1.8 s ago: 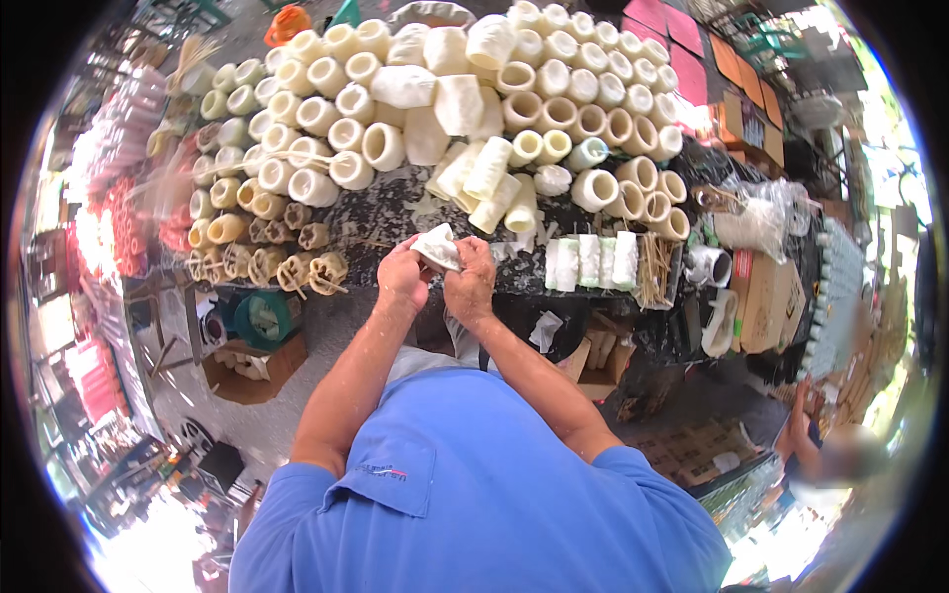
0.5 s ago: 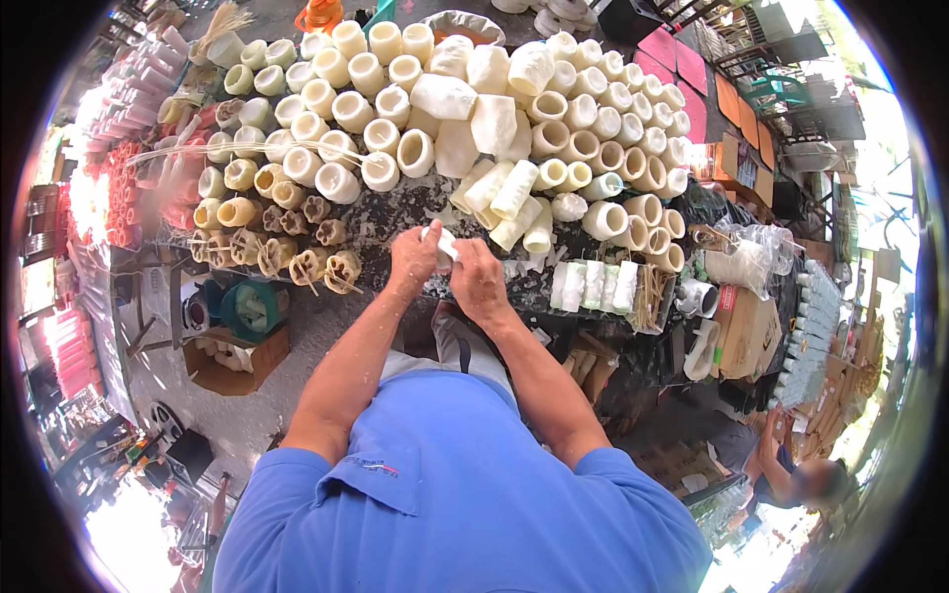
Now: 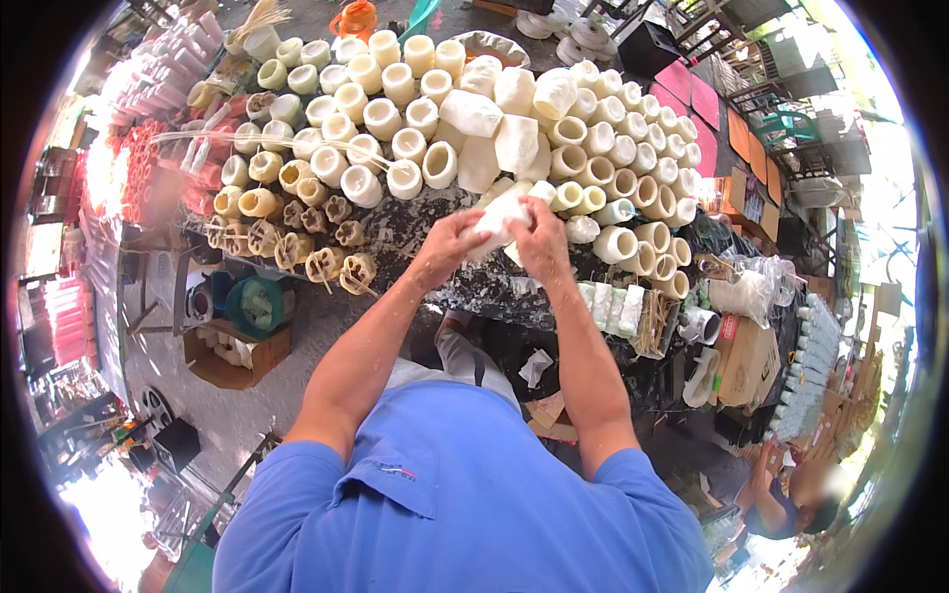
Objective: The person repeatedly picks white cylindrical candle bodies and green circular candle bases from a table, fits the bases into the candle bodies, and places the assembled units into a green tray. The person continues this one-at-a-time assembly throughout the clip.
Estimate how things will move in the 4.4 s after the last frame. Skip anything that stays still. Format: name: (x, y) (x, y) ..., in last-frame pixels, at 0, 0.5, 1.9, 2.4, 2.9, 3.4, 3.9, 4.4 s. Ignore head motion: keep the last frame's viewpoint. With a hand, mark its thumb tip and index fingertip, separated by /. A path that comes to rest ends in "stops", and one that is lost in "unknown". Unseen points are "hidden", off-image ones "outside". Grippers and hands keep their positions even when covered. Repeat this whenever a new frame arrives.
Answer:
soft white empty candle mold: (498, 221) (506, 189) hidden hidden hidden hidden (511, 188) (511, 188)
slim white candle mold with green core: hidden hidden hidden hidden (276, 308) (276, 329) (421, 338) (461, 260)
slim white candle mold with green core: hidden hidden hidden (268, 301) (270, 297) (294, 311) (466, 347) (481, 263)
left hand: (489, 232)/(487, 217) (496, 213)/(481, 204) (279, 309)/(280, 319) (283, 300)/(289, 315) (276, 311)/(265, 311) (281, 334)/(270, 324) (409, 365)/(406, 333) (438, 333)/(443, 309)
right hand: (510, 222)/(518, 205) (527, 187)/(534, 197) (292, 295)/(295, 295) (275, 301)/(272, 293) (278, 306)/(275, 286) (295, 323)/(316, 309) (464, 357)/(475, 352) (465, 313)/(480, 296)

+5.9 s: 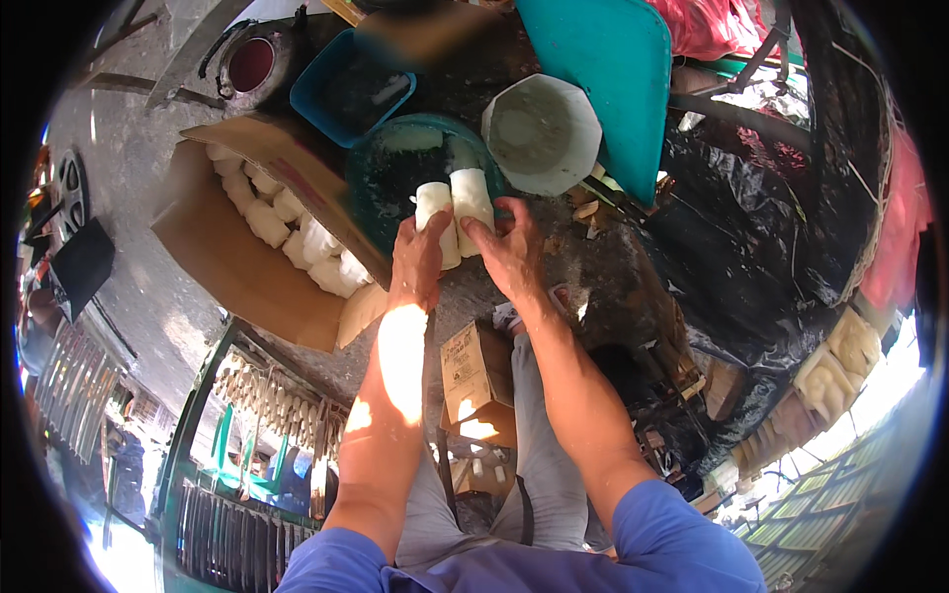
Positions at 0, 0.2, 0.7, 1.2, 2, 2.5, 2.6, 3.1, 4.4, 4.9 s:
slim white candle mold with green core: (434, 216) (450, 253) (494, 288) (479, 300) (472, 316) (669, 483) (701, 497) (750, 465) hidden hidden
slim white candle mold with green core: (472, 206) (479, 238) (468, 280) (455, 284) (451, 293) (671, 507) (697, 518) (748, 478) hidden hidden
slim white candle mold with green core: (463, 154) (463, 154) (463, 154) (451, 155) (458, 222) (684, 470) (702, 484) (737, 450) hidden hidden
slim white candle mold with green core: (411, 138) (411, 138) (411, 138) (411, 138) (411, 138) (411, 138) (411, 138) (411, 138) (411, 138) (427, 169)
left hand: (440, 206)/(439, 217) (446, 234)/(453, 240) (446, 281)/(476, 258) (440, 284)/(460, 270) (429, 293)/(438, 276) (653, 507)/(646, 479) (683, 519)/(678, 491) (736, 479)/(735, 452) (553, 379)/(551, 359) (489, 296)/(483, 278)
right hand: (466, 222)/(490, 209) (474, 243)/(496, 231) (514, 279)/(514, 267) (453, 173)/(465, 145) (468, 253)/(477, 218) (663, 471)/(673, 455) (688, 482)/(691, 470) (722, 453)/(726, 448) (552, 410)/(562, 380) (426, 165)/(414, 143)

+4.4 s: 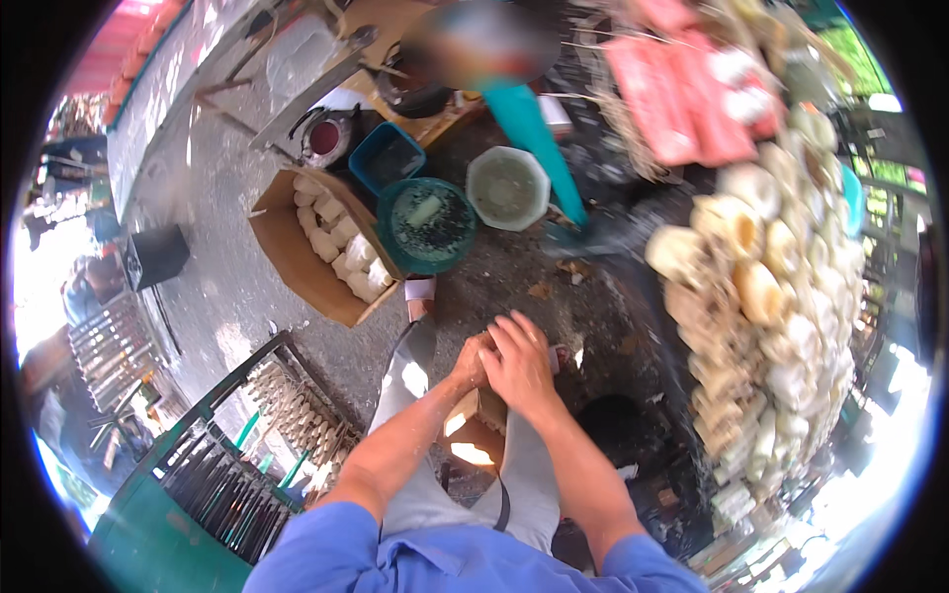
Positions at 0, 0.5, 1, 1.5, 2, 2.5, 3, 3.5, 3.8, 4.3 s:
slim white candle mold with green core: (424, 212) (430, 222) (438, 233) (458, 262) (539, 381) (679, 504) (720, 486) (724, 469) (727, 458) (730, 441)
wide white filled candle mold: hidden hidden hidden hidden hidden hidden hidden hidden (829, 433) (819, 407)
left hand: (508, 355)/(508, 341) (464, 294)/(463, 286) (445, 274)/(447, 271) (440, 265)/(457, 269) (535, 394)/(549, 371) (666, 504)/(695, 496) (709, 495)/(732, 471) (720, 454)/(731, 441) (726, 443)/(738, 433) (704, 456)/(733, 424)
right hand: (488, 352)/(495, 327) (438, 221)/(431, 205) (447, 254)/(453, 230) (461, 278)/(473, 262) (590, 382)/(604, 372) (681, 504)/(680, 482) (715, 490)/(718, 470) (723, 479)/(721, 465) (769, 467)/(771, 458) (809, 402)/(816, 401)

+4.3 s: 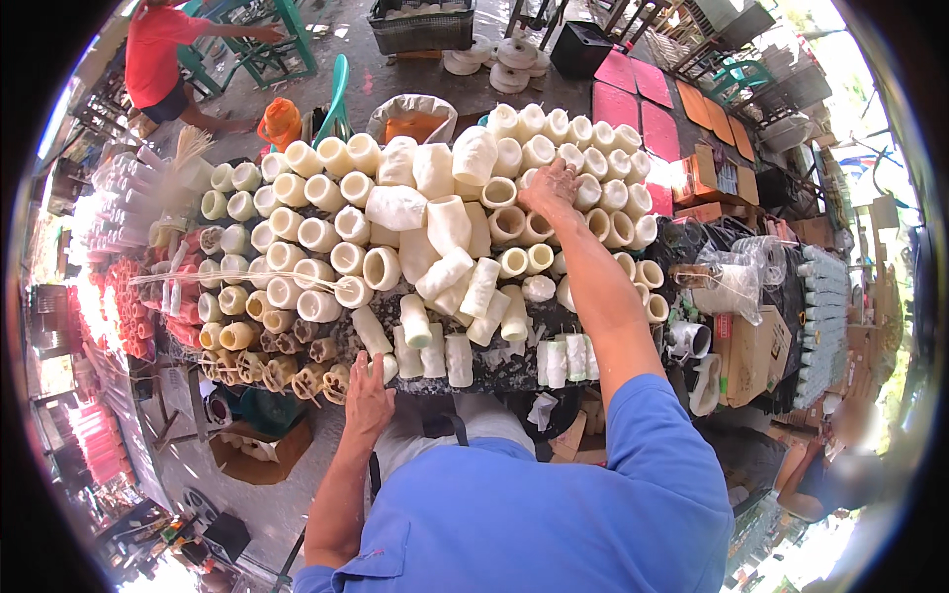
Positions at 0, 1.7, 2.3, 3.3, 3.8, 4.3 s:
wide white filled candle mold: (534, 181) (253, 455) (242, 466) hidden hidden hidden
wide white filled candle mold: hidden (566, 141) (264, 447) hidden hidden hidden
left hand: (390, 393)/(376, 355) (277, 479)/(252, 438) (264, 463)/(249, 461) (270, 427)/(266, 427) (211, 394)/(197, 384) (515, 226)/(515, 206)
right hand: (524, 193)/(548, 174) (568, 147)/(588, 117) (271, 458)/(264, 425) (273, 438)/(267, 427) (460, 296)/(487, 282) (553, 201)/(571, 185)

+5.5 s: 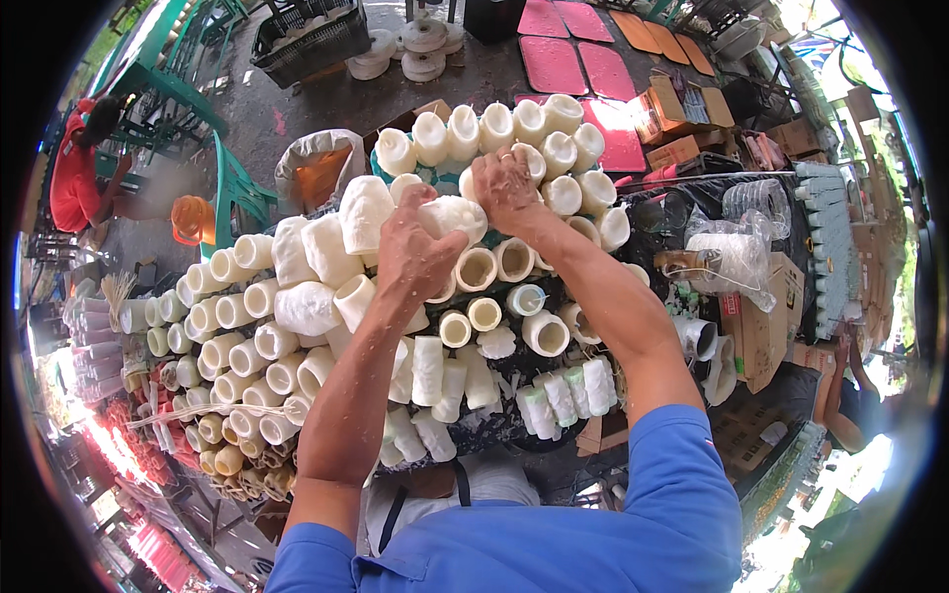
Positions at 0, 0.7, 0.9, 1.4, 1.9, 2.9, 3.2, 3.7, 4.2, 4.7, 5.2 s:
wide white filled candle mold: (452, 219) (422, 403) (396, 432) (355, 545) (303, 586) (306, 473) hidden hidden hidden hidden hidden
wide white filled candle mold: (474, 184) (440, 325) (408, 360) (352, 484) (277, 545) (286, 470) hidden hidden hidden hidden hidden
wide white filled candle mold: hidden (503, 169) (498, 172) (486, 178) (475, 184) (288, 469) hidden hidden hidden hidden hidden
wide white filled candle mold: hidden hidden hidden hidden hidden hidden hidden hidden (525, 195) (509, 203) (413, 198)
left hand: (456, 239)/(437, 199) (353, 416)/(413, 354) (343, 450)/(392, 390) (319, 566)/(342, 524) outside/(287, 571) (298, 471)/(296, 465) (298, 476)/(291, 474) (258, 532)/(248, 528) (320, 451)/(302, 427) (471, 257)/(470, 209) (415, 197)/(426, 183)
right hand: (474, 200)/(484, 168) (452, 287)/(449, 256) (418, 224)/(412, 166) (423, 207)/(417, 167) (512, 184)/(531, 126) (300, 466)/(286, 461) (309, 476)/(295, 467) (304, 555)/(301, 539) (521, 208)/(550, 183) (500, 227)/(530, 191) (516, 180)/(527, 147)

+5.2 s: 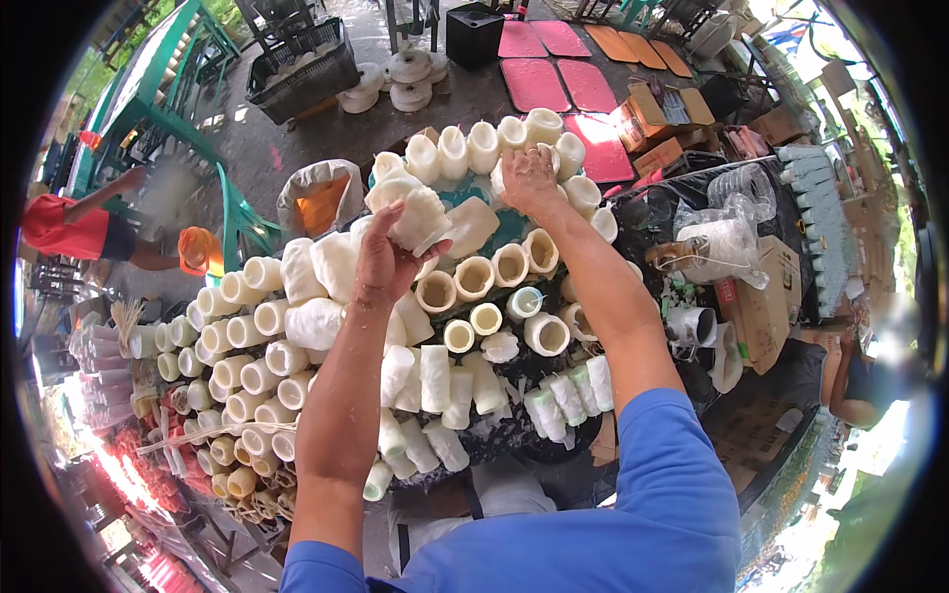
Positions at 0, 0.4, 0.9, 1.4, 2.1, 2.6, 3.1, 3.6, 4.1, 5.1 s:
wide white filled candle mold: (411, 212) (418, 240) (414, 295) (334, 444) (310, 588) (327, 575) (305, 500) hidden hidden hidden
wide white filled candle mold: (503, 178) (511, 177) (467, 260) (375, 392) (303, 555) (312, 564) (304, 508) hidden hidden hidden
wide white filled candle mold: hidden hidden hidden (534, 168) (358, 399) (320, 520) (307, 482) hidden hidden hidden
wide white filled candle mold: hidden hidden hidden (540, 211) (540, 211) (540, 211) (540, 211) (540, 211) (540, 211) (545, 193)
wide white filled candle mold: hidden hidden hidden (571, 151) hidden hidden hidden hidden hidden (577, 184)
left hand: (413, 210)/(422, 198) (429, 248)/(425, 214) (386, 315)/(434, 261) (301, 472)/(349, 407) outside/(310, 571) (322, 578)/(321, 563) (304, 498)/(310, 499) (328, 536)/(323, 535) (249, 543)/(236, 536) (562, 209)/(530, 186)
right hand: (506, 193)/(514, 162) (512, 187)/(516, 167) (501, 180)/(493, 175) (523, 183)/(541, 148) (369, 445)/(352, 333) (322, 526)/(315, 506) (308, 491)/(311, 478) (346, 556)/(345, 542) (504, 349)/(525, 325) (577, 196)/(584, 166)

